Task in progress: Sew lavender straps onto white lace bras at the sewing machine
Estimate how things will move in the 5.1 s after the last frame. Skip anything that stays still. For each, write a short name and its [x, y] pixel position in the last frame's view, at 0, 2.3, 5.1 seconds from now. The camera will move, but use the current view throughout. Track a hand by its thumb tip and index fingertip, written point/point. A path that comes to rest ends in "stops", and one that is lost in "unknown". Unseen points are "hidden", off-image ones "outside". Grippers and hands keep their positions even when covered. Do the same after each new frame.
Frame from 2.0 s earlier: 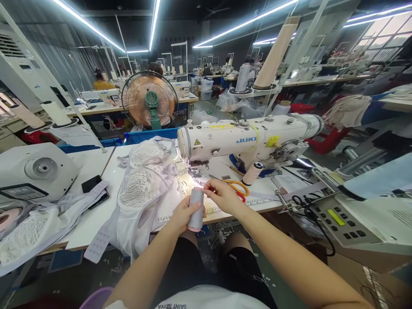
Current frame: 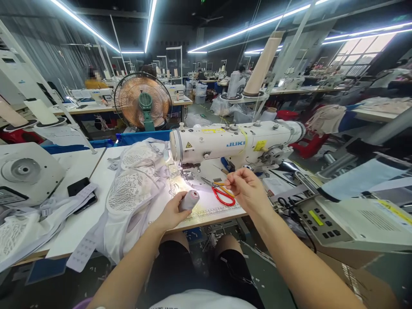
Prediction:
grey-lavender thread spool: [189, 202] [180, 195] [180, 195]
left hand: [191, 212]/[191, 195] [208, 216]/[215, 219] [209, 244]/[215, 257]

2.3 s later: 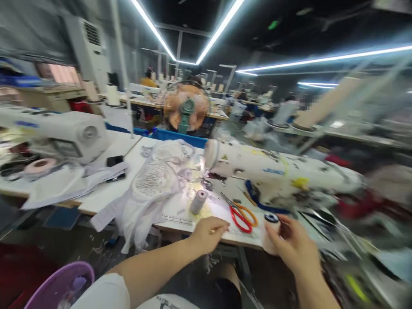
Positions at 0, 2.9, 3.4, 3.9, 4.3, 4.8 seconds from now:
pale pink thread spool: hidden [224, 248] [215, 232] [219, 244] [222, 238] [246, 227]
left hand: [226, 229]/[232, 235] [222, 255]/[225, 271] [214, 241]/[213, 253] [222, 265]/[219, 277] [230, 260]/[225, 269] [255, 251]/[258, 257]

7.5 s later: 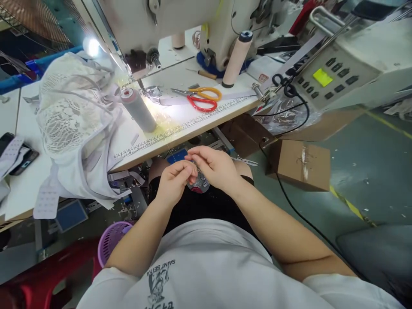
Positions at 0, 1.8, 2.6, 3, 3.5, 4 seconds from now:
left hand: [194, 165]/[196, 175] [179, 169]/[179, 177] [180, 167]/[183, 174] [195, 170]/[201, 145] [210, 160]/[209, 169] [196, 150]/[195, 157]

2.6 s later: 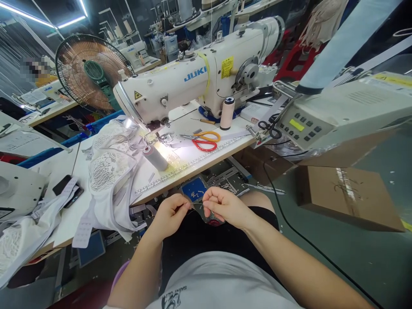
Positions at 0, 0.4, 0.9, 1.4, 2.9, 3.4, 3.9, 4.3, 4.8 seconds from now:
red and orange scissors: [203, 140] [203, 140] [203, 140] [203, 140] [196, 143] [200, 171] [209, 222] [212, 168] [200, 136]
left hand: [188, 204]/[191, 211] [199, 208]/[204, 186] [211, 200]/[212, 208] [198, 191]/[199, 196] [166, 192]/[171, 195] [175, 189]/[180, 192] [183, 192]/[191, 194] [180, 192]/[184, 195] [167, 192]/[172, 194]
right hand: [203, 202]/[205, 203] [209, 205]/[211, 207] [213, 194]/[217, 197] [210, 190]/[214, 193] [202, 146]/[202, 143] unknown

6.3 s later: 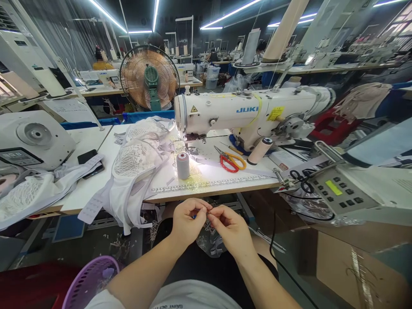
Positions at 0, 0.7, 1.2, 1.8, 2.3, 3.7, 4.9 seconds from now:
left hand: [205, 209]/[208, 216] [205, 209]/[208, 215] [206, 209]/[208, 215] [208, 210]/[211, 212] [210, 210]/[212, 210] [205, 199]/[203, 202] [207, 164]/[209, 169]
right hand: [209, 215]/[208, 217] [210, 214]/[207, 217] [209, 214]/[208, 217] [212, 213]/[207, 216] [215, 213]/[207, 214] [215, 216]/[208, 218] [246, 150]/[252, 158]

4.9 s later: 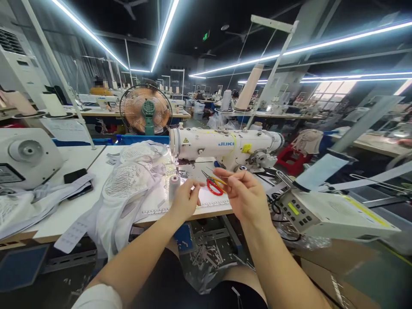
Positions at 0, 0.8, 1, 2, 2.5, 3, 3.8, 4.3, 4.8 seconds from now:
red and orange scissors: [214, 184] [214, 184] [214, 184] [212, 182] [215, 182] [224, 218] [203, 230] [216, 213] [207, 182]
left hand: [198, 187]/[200, 191] [159, 155]/[157, 159] [159, 153]/[155, 158] [183, 183]/[189, 181] [179, 200]/[180, 206] [182, 196]/[182, 199] [180, 195]/[183, 192] [178, 202]/[180, 200] [189, 240]/[190, 247]
right hand: [228, 176]/[232, 183] [153, 69]/[157, 72] [146, 43]/[145, 49] [216, 181]/[217, 181] [216, 178]/[217, 178] [222, 207]/[214, 223] [208, 208]/[195, 236] [217, 200]/[207, 217] [202, 181]/[207, 181]

